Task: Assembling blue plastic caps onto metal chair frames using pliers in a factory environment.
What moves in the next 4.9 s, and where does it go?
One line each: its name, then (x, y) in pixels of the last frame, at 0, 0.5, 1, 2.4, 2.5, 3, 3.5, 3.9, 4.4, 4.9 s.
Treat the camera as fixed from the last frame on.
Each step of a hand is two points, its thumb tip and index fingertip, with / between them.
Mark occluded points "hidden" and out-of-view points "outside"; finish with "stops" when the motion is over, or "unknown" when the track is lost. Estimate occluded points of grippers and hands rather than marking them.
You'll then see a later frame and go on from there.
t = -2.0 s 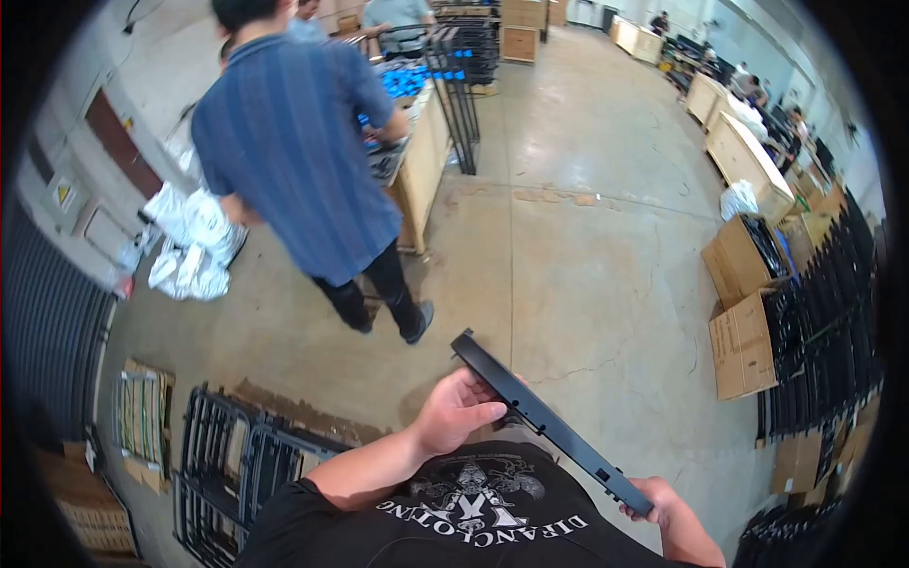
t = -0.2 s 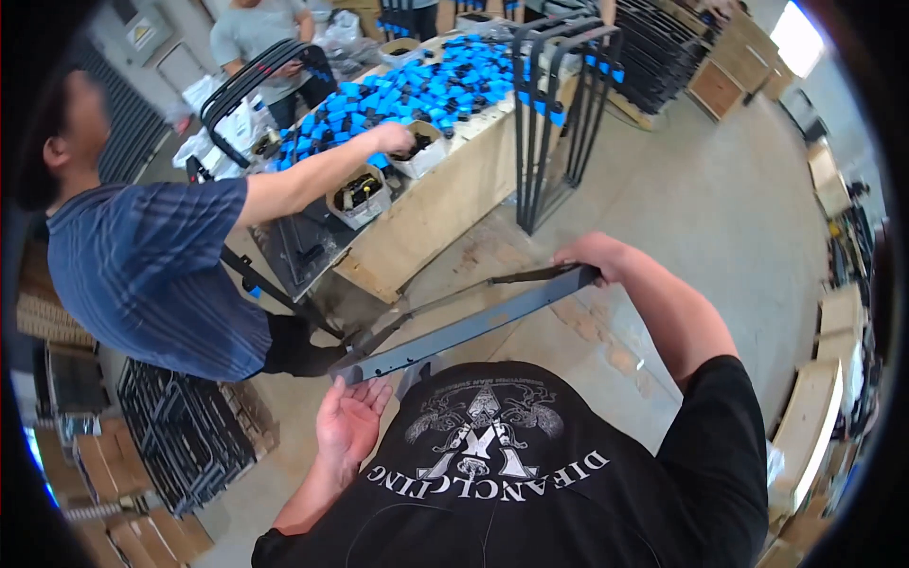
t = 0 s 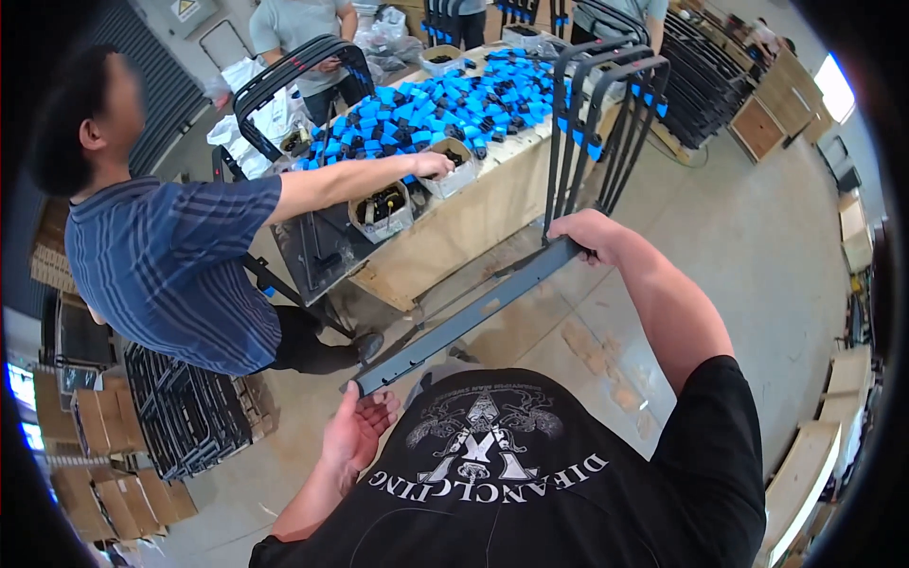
black metal chair frame: (469, 317) (436, 220) (407, 186) (390, 155) stops
left hand: (346, 383)/(381, 393) (315, 283)/(344, 290) (331, 267)/(346, 268) (412, 331)/(414, 334) (412, 327)/(414, 329) (430, 307)/(431, 312) (417, 357)/(412, 363) (376, 323)/(375, 328) (399, 290)/(396, 295) (398, 288)/(394, 294)
right hand: (552, 232)/(568, 242) (533, 151)/(536, 164) (494, 101)/(489, 118) (474, 85)/(471, 94) (497, 98)/(496, 104) (454, 191)/(445, 185) (434, 186)/(432, 185) (442, 172)/(439, 171) stops

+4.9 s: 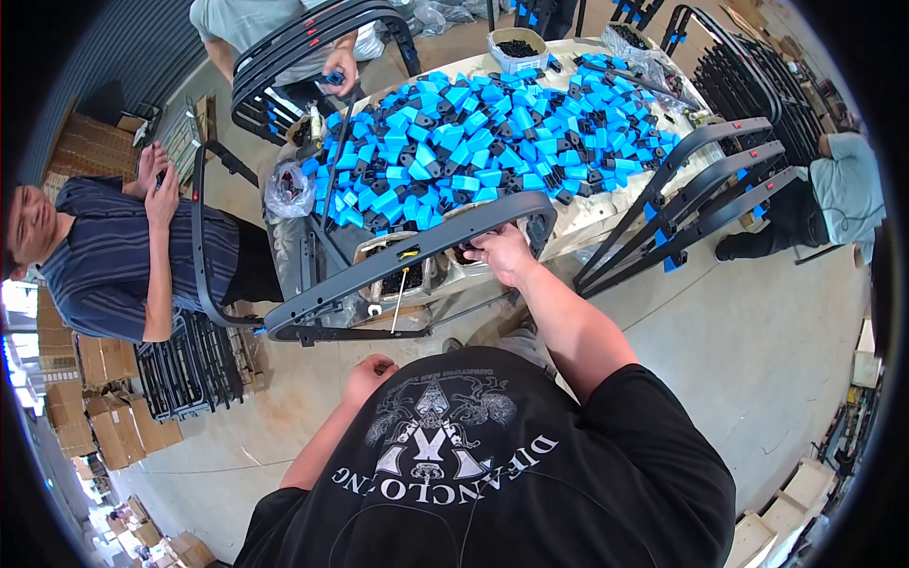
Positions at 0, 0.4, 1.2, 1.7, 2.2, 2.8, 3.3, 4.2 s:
handful of black bolts: hidden hidden hidden (464, 266) hidden hidden (466, 311) (546, 335)
left hand: (395, 368)/(390, 368) (382, 381)/(379, 380) (384, 391)/(380, 389) (395, 286)/(395, 277) (420, 274)/(409, 260) (407, 272)/(400, 266) (466, 329)/(464, 307) (397, 209)/(381, 204)
right hand: (474, 239)/(477, 226) (438, 200)/(439, 191) (472, 226)/(465, 220) (463, 265)/(470, 279) (532, 342)/(534, 352) (526, 333)/(529, 343) (466, 296)/(456, 310) (545, 323)/(532, 314)

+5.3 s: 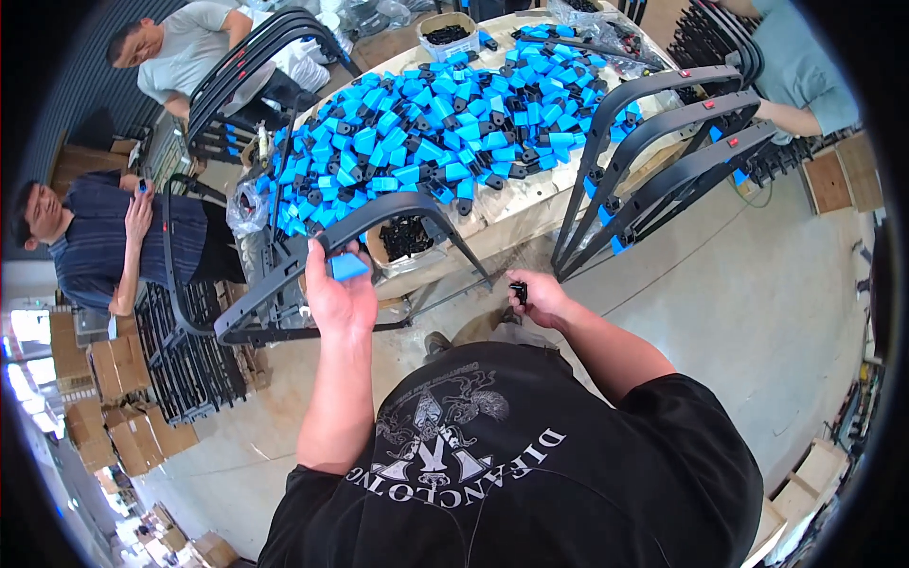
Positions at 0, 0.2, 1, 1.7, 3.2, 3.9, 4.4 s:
black metal chair frame: (315, 253) (316, 280) (270, 477) (313, 410) (321, 257) stops
blue and black plastic cap: (348, 266) (346, 297) (283, 508) hidden (252, 363) (467, 282) (465, 270)
handful of black bolts: (520, 293) (537, 293) (503, 402) (547, 377) (506, 329) (488, 267) (483, 254)
left hand: (312, 244)/(327, 234) (312, 278)/(321, 270) (274, 492)/(278, 491) (298, 473)/(284, 470) (281, 354)/(262, 353) (471, 271)/(469, 267) (466, 266)/(465, 252)
right hand: (512, 274)/(512, 282) (528, 272)/(530, 282) (488, 391)/(494, 395) (534, 363)/(540, 369) (509, 319)/(507, 316) (479, 250)/(476, 250) (473, 237)/(466, 240)

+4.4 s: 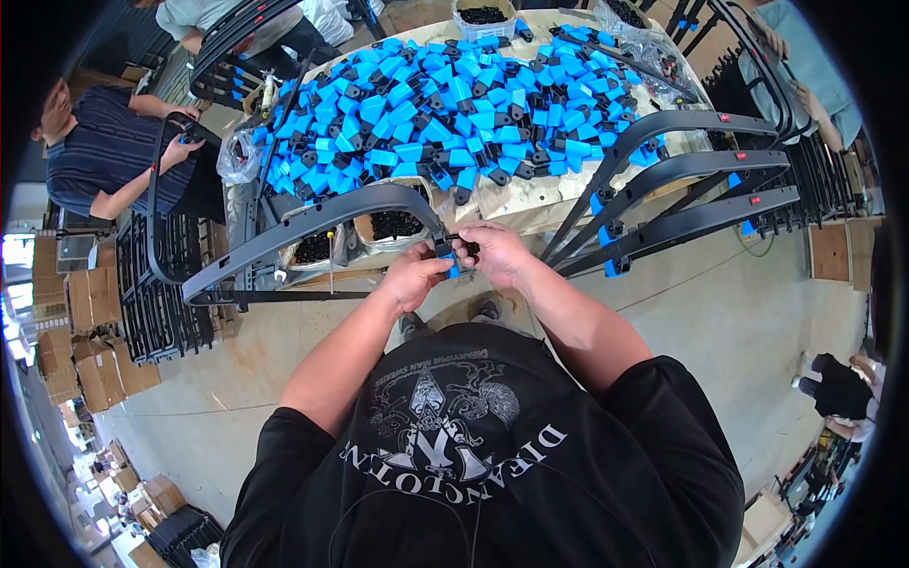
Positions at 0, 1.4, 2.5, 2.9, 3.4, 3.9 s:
blue and black plastic cap: (449, 263) (444, 249) (439, 246) (439, 245) (432, 246) (437, 241)
handful of black bolts: (470, 250) (464, 289) hidden hidden hidden hidden
left hand: (451, 260)/(452, 244) (441, 282)/(436, 268) (426, 234)/(426, 255) (429, 236)/(426, 240) (421, 233)/(422, 255) (421, 238)/(422, 245)
right hand: (464, 231)/(456, 232) (448, 269)/(444, 275) (450, 245)/(458, 243) stops

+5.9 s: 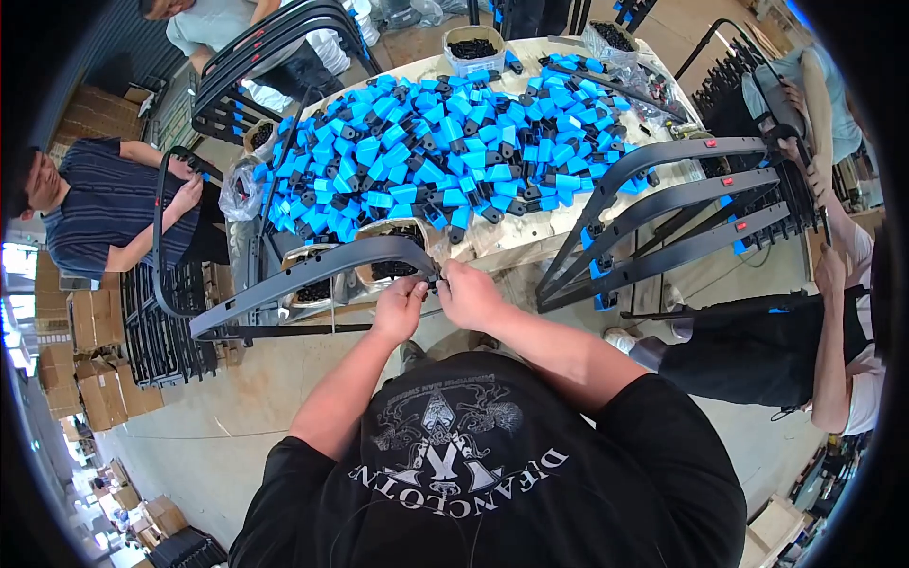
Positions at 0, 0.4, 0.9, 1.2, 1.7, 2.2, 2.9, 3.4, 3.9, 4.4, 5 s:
blue and black plastic cap: hidden hidden (496, 293) (378, 381) (274, 406) (278, 369) (269, 344) (264, 354) (262, 347) (265, 351) (258, 347)
handful of black bolts: hidden hidden hidden (363, 371) (271, 407) (246, 363) (254, 339) (255, 339) (255, 341) hidden hidden
left hand: (424, 286)/(421, 293) (411, 304)/(408, 300) (372, 368)/(377, 357) (323, 379)/(322, 362) (271, 408)/(268, 399) (247, 365)/(249, 365) (248, 340)/(253, 334) (247, 340)/(252, 336) (248, 343)/(252, 337) (256, 345)/(260, 337) (266, 367)/(263, 347)
right hand: (441, 285)/(451, 281) (437, 233)/(450, 223) (496, 267)/(482, 276) (392, 357)/(354, 352) (276, 388)/(261, 385) (271, 373)/(280, 367) (267, 355)/(275, 332) (261, 355)/(268, 346) (261, 353)/(267, 338) (264, 358)/(271, 345) (269, 353)/(272, 337)

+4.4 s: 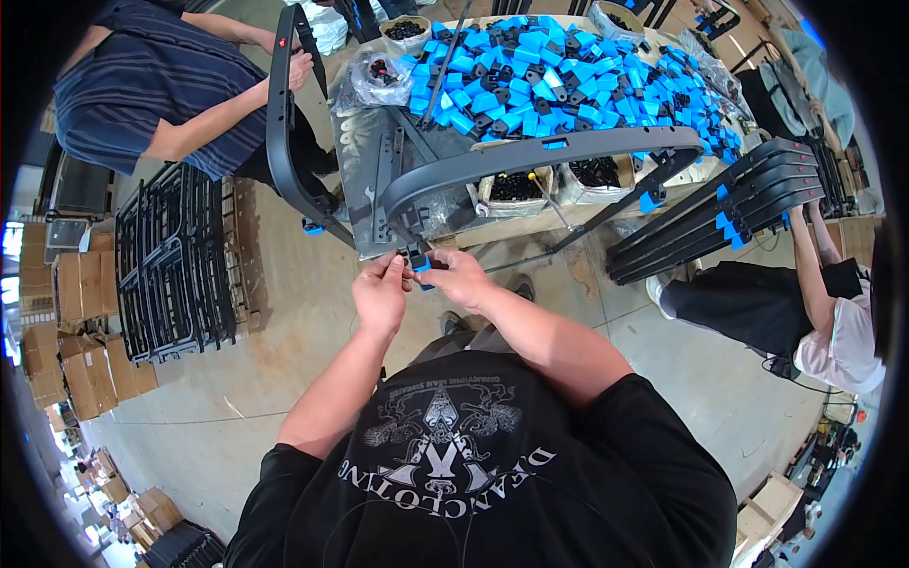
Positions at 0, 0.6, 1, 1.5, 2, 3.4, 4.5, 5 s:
left hand: (403, 262)/(402, 253) (433, 288)/(427, 260) (430, 292)/(419, 264) (438, 295)/(437, 276) (426, 284)/(426, 271) (408, 251)/(405, 261) stops
right hand: (419, 278)/(419, 265) (422, 273)/(418, 254) (442, 264)/(443, 256) (463, 229)/(433, 247) (441, 273)/(434, 277) (429, 254)/(425, 241) (424, 238)/(426, 247) (423, 237)/(424, 247)

